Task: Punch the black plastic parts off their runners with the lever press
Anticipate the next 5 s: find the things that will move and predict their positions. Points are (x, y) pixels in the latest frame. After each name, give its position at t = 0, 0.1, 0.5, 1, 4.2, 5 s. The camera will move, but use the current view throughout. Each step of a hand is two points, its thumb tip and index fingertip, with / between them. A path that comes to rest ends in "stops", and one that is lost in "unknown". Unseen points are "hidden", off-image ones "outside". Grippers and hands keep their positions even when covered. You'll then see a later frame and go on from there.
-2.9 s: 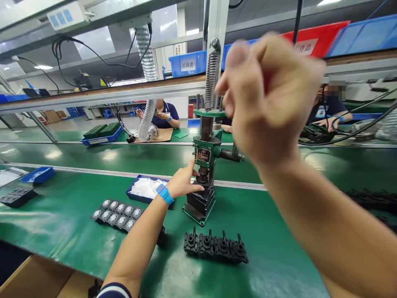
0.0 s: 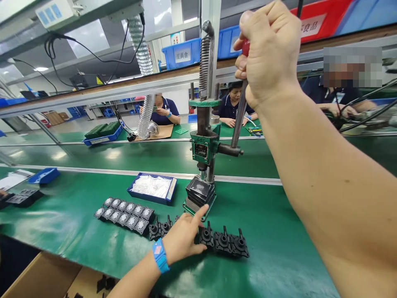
press lever with red knob: (243, 93) (242, 92) (244, 92) (224, 135) (242, 89) (246, 75)
black plastic part: (188, 207) (187, 209) (182, 224) stops
black plastic part: (207, 236) (204, 224) (202, 174) hidden (197, 226) (197, 226)
black plastic part: (239, 245) (239, 245) (239, 245) (239, 245) (241, 246) (202, 172)
left hand: (202, 244)/(206, 200) (201, 233)/(198, 188) (202, 184)/(192, 148) unknown
right hand: (244, 10)/(252, 26) (243, 11)/(252, 27) (242, 10)/(250, 26) (187, 106)/(206, 136) (242, 9)/(244, 31) (225, 17)/(237, 46)

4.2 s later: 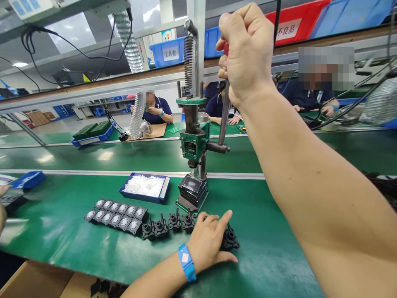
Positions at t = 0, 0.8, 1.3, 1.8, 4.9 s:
press lever with red knob: (226, 89) (228, 81) (211, 115) hidden hidden
black plastic part: (175, 221) (175, 221) (175, 221) (175, 221) (178, 241)
black plastic part: (230, 238) (192, 170) (205, 193) (222, 220) (222, 238)
left hand: (235, 261)/(229, 209) (195, 182)/(180, 148) unknown
right hand: (222, 13)/(224, 34) (201, 20)/(214, 48) (157, 117)/(177, 142) unknown

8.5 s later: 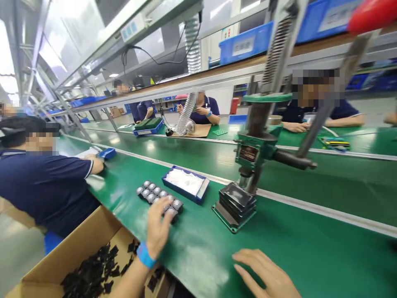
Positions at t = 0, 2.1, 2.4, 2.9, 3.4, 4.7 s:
row of black parts with white impellers: (155, 204) (200, 228) (200, 228) (200, 228) (200, 228) (230, 247)
bunch of thin white sticks: hidden hidden hidden (184, 171) (187, 171) (191, 196)
thin white stick: hidden hidden hidden hidden (195, 185) (283, 261)
left hand: (170, 210)/(171, 200) (190, 178)/(188, 177) (188, 174)/(187, 173) (184, 170)/(182, 169) (184, 164)/(181, 168) (188, 184)/(184, 192)
right hand: (227, 255)/(221, 245) (189, 180)/(192, 176) (184, 181)/(187, 180) (186, 175)/(189, 176) (200, 172)/(202, 176) (289, 260)/(282, 262)

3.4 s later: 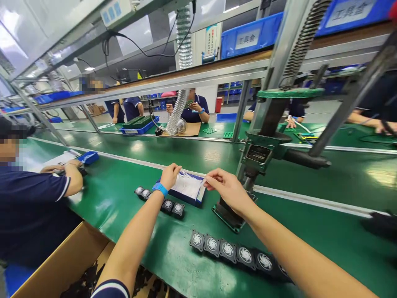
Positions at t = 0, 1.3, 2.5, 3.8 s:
bunch of thin white sticks: (185, 173) (196, 202) (215, 229) (241, 276)
thin white stick: (200, 190) (298, 262) (277, 256) hidden
left hand: (181, 166)/(179, 170) (192, 190)/(188, 198) (208, 213)/(205, 222) (229, 252)/(228, 266)
right hand: (205, 175)/(205, 179) (305, 261)/(296, 263) (282, 250)/(278, 252) (264, 243)/(264, 248)

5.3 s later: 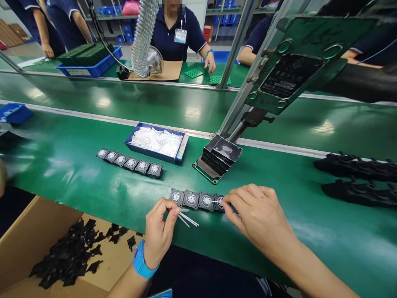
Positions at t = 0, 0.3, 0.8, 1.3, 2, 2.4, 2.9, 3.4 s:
bunch of thin white sticks: (187, 218) (185, 218) (184, 217) (178, 220) (177, 219) (174, 219) (170, 222) (164, 219)
thin white stick: hidden hidden hidden (183, 208) (193, 197) hidden hidden hidden
thin white stick: hidden hidden hidden hidden hidden hidden (175, 212) (168, 202)
left hand: (177, 205)/(176, 214) (174, 205)/(174, 215) (172, 205)/(173, 213) (169, 206)/(169, 215) (167, 205)/(168, 215) (165, 206)/(166, 214) (164, 207)/(164, 216) (159, 206)/(159, 215)
right hand: (227, 196)/(230, 204) (223, 194)/(223, 207) (199, 217)/(200, 211) (199, 203)/(198, 201) (201, 190)/(200, 195) (197, 195)/(188, 195) (183, 206)/(180, 205) (179, 194)/(178, 195)

